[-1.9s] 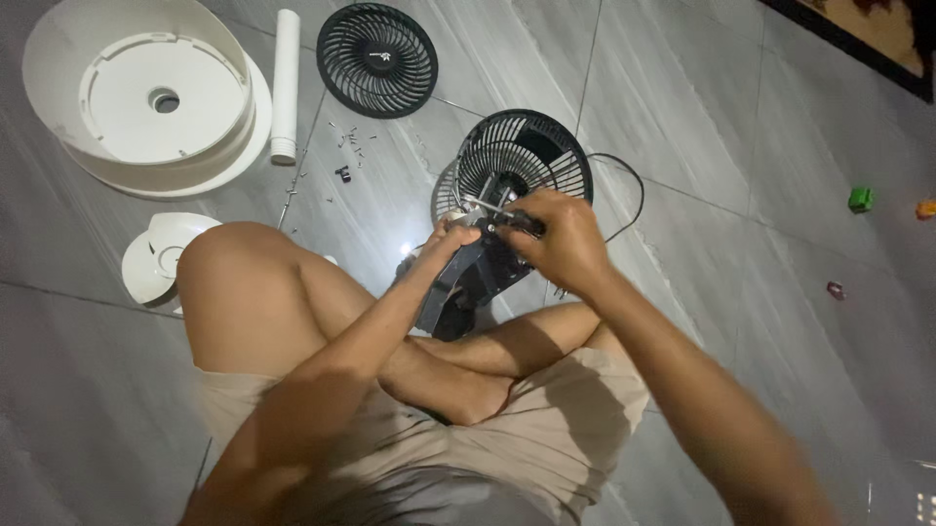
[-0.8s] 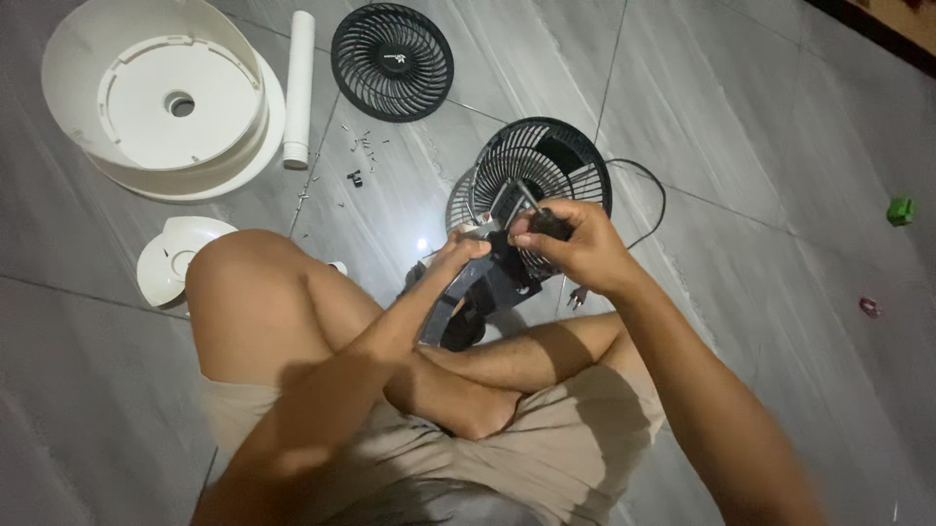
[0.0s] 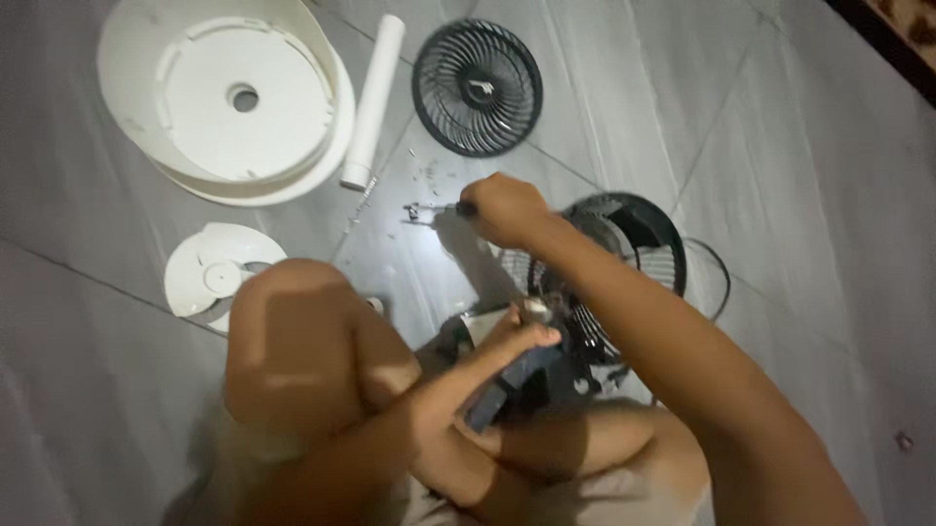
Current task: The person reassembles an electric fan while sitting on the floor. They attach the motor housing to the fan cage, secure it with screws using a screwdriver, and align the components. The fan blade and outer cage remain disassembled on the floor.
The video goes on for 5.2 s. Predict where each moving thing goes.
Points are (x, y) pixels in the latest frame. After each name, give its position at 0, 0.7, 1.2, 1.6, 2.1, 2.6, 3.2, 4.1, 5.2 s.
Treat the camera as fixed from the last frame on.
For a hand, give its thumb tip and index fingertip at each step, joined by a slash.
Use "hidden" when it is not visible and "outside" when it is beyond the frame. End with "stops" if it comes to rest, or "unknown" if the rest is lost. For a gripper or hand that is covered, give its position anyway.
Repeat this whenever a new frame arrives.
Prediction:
black-handled screwdriver: (459, 209) (457, 181) (606, 339) (594, 345) (596, 352) (592, 353) (600, 352) (608, 358) (620, 366)
black fan motor housing: (537, 339) (544, 335) (541, 330) (544, 343) (552, 349) (550, 353) stops
black plastic link arm: (500, 392) (510, 390) (509, 385) (517, 391) (527, 399) (541, 417) (541, 411) (555, 415) (584, 415)
left hand: (550, 331)/(556, 305) (559, 333)/(564, 322) (546, 330)/(548, 299) (544, 338)/(551, 301) (556, 335)/(564, 304) (564, 338)/(565, 309) (567, 342)/(559, 307) stops
right hand: (470, 221)/(471, 213) (457, 191)/(458, 180) (582, 340)/(589, 325) (578, 345)/(590, 344) (576, 355)/(596, 345) (581, 361)/(598, 338) (588, 361)/(591, 342) (596, 365)/(593, 347) (612, 376)/(593, 350)

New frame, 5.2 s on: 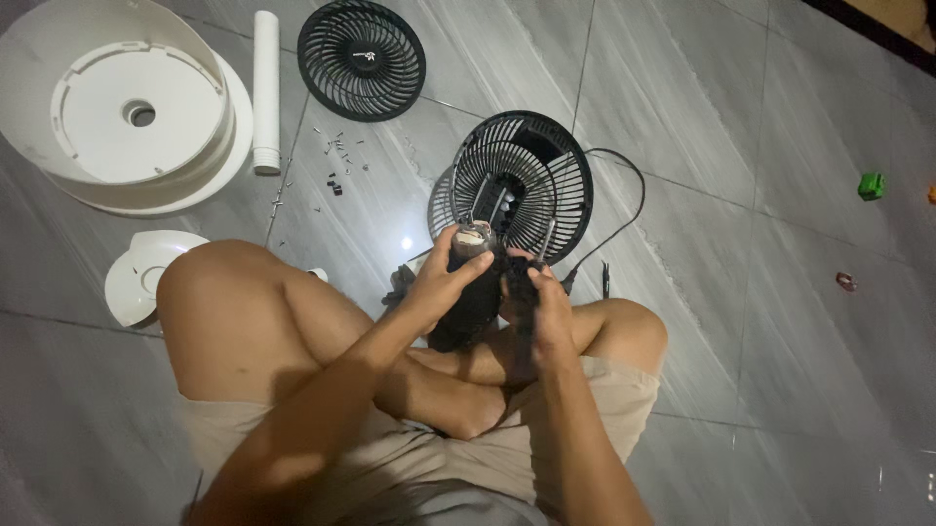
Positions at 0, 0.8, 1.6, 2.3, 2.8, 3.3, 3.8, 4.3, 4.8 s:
black-handled screwdriver: (540, 263) (543, 255) (540, 266) (557, 275) (547, 278) (548, 282) (546, 286) (543, 288) (538, 284)
black fan motor housing: (471, 275) (476, 262) (480, 272) (475, 287) (472, 292) stops
black plastic link arm: (522, 317) (561, 319) (547, 326) (538, 320) (524, 321) (524, 322) (521, 324) (518, 328) (511, 322)
left hand: (486, 256)/(464, 226) (455, 237)/(464, 223) (459, 242)/(472, 239) (472, 282)/(483, 249) (479, 290)/(486, 258) (479, 293)/(479, 264) stops
right hand: (533, 273)/(513, 258) (555, 278)/(530, 256) (541, 282)/(518, 268) (562, 280)/(528, 272) (531, 280)/(521, 277) (524, 284)/(519, 277) (519, 286)/(517, 277) (511, 289)/(512, 280) (507, 283)/(512, 279)

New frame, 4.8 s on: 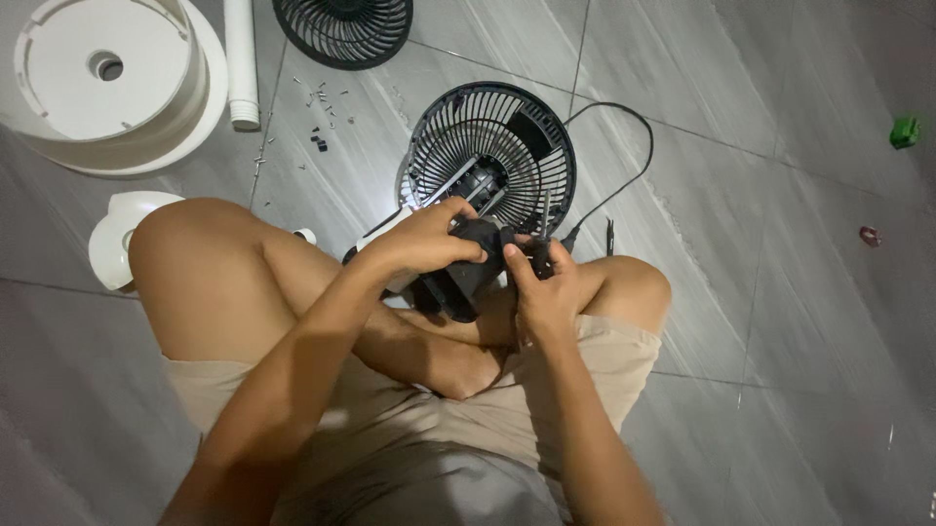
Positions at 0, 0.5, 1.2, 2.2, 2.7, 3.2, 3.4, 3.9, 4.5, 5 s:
black-handled screwdriver: (543, 248) (540, 248) (544, 245) (544, 234) (553, 228) (551, 227) (550, 227) (539, 233) (529, 236) (521, 237)
black fan motor housing: (468, 262) (467, 260) (465, 263) (472, 250) (478, 241) (466, 230) (459, 227) (468, 232) stops
black plastic link arm: (513, 289) (514, 289) (518, 292) (511, 279) (519, 268) (521, 265) (513, 268) (495, 277) (489, 277) (480, 277)
left hand: (479, 257)/(475, 225) (478, 257)/(472, 226) (486, 234)/(483, 241) (481, 220)/(484, 214) (475, 250)/(472, 220) (458, 205)/(458, 193) (448, 205)/(462, 178) (461, 207)/(472, 195) stops
right hand: (510, 248)/(516, 243) (509, 249)/(515, 240) (533, 245)/(519, 254) (542, 238)/(511, 226) (549, 233)/(519, 216) (551, 233)/(524, 229) (546, 233)/(524, 232) (527, 233)/(517, 231) (518, 235)/(507, 233) (510, 236)/(506, 229)

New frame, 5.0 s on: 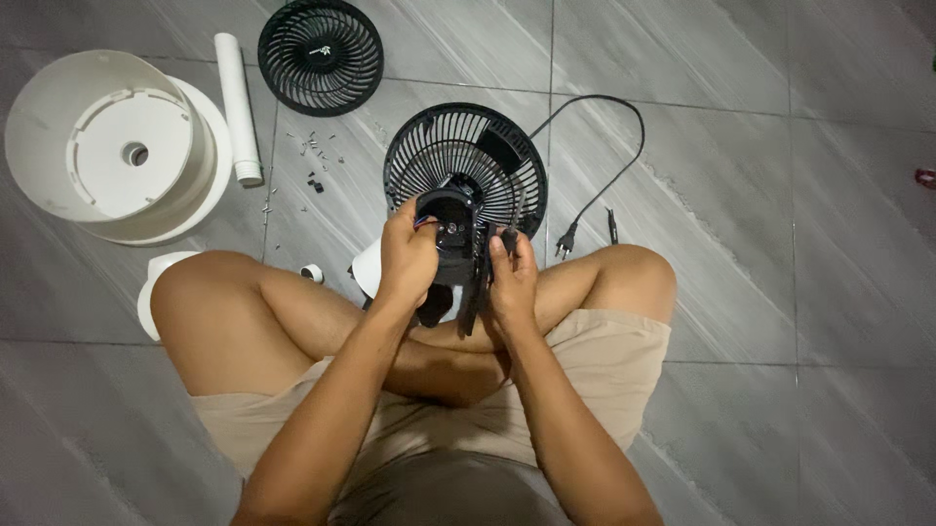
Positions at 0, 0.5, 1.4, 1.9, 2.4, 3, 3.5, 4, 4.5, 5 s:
black-handled screwdriver: (509, 238) (506, 243) (483, 232) (486, 231) (484, 238) (478, 237) (471, 240) (480, 232) (478, 212) (360, 128)
black fan motor housing: (448, 237) (447, 236) (417, 243) (423, 244) (431, 252) (432, 258) (428, 259) (431, 255) (426, 248) (430, 245)
black plastic link arm: (474, 282) (479, 284) (464, 285) (468, 293) (467, 298) (481, 305) (481, 307) (488, 292) (463, 262) (482, 268)
left hand: (438, 217)/(450, 203) (436, 219)/(447, 203) (399, 241)/(410, 207) (399, 248)/(413, 210) (443, 252)/(434, 237) (438, 258)/(441, 231) (436, 261)/(442, 230) (440, 255)/(431, 232) (430, 243)/(429, 240) (433, 235)/(434, 237)
right hand: (497, 239)/(494, 233) (487, 241)/(485, 243) (458, 242)/(459, 224) (459, 247)/(465, 226) (452, 260)/(469, 229) (445, 267)/(462, 228) (442, 283)/(464, 232) (450, 278)/(465, 233) (472, 228)/(469, 205) (353, 149)/(356, 142)

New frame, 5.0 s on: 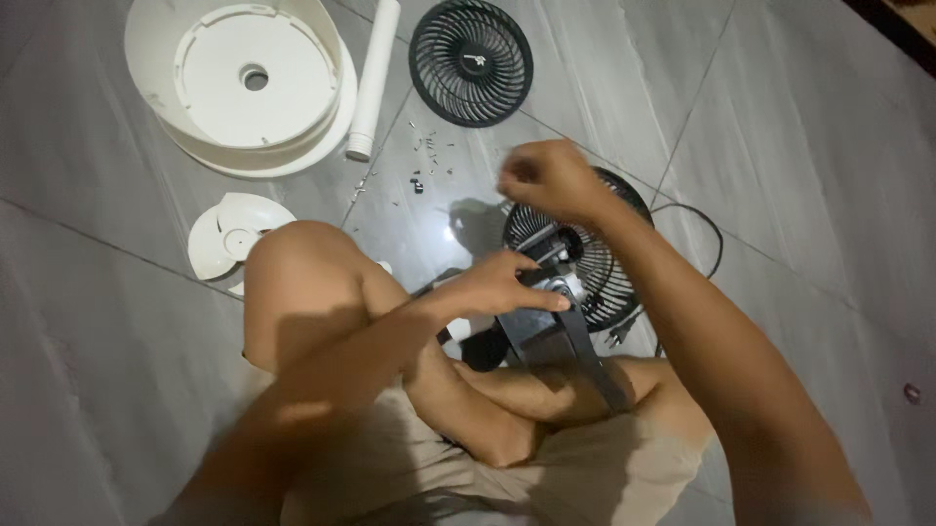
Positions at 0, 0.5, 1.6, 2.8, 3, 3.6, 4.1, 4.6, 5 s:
black-handled screwdriver: (524, 172) (430, 158) (635, 287) (622, 285) (651, 288) (635, 325) (629, 322) (603, 310) (595, 306)
right hand: (508, 189)/(511, 182) (436, 176)/(442, 170) (586, 293)/(587, 289) (588, 290)/(591, 277) (638, 313)/(633, 263) (643, 340)/(642, 319) (642, 336)/(636, 317) (612, 338)/(616, 325) (621, 336)/(623, 311)

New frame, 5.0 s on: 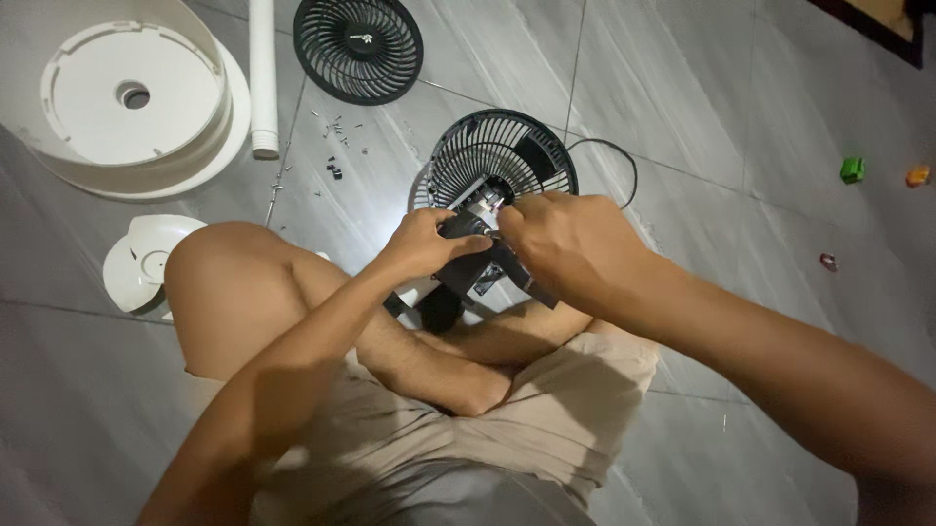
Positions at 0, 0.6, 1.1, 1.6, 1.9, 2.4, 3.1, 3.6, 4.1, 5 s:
black-handled screwdriver: (499, 234) (501, 233) (502, 232) (500, 228) (509, 222) (513, 219) (507, 217) stops
black fan motor housing: (464, 248) (465, 245) (467, 244) (465, 242) (464, 239) (462, 236) (463, 228) stops
left hand: (489, 247)/(468, 240) (489, 245)/(467, 236) (490, 241)/(466, 236) (490, 242)/(467, 238) (488, 238)/(467, 230) (486, 239)/(461, 229) (481, 232)/(457, 222) (488, 235)/(457, 218) (485, 234)/(452, 211) (487, 235)/(450, 205)
right hand: (529, 255)/(524, 231) (509, 238)/(547, 231) (515, 245)/(546, 231) (515, 238)/(540, 216) (523, 240)/(551, 225) (526, 228)/(554, 219) (525, 232)/(544, 217) (511, 231)/(527, 217) (513, 237)/(532, 217) (527, 240)/(539, 226)

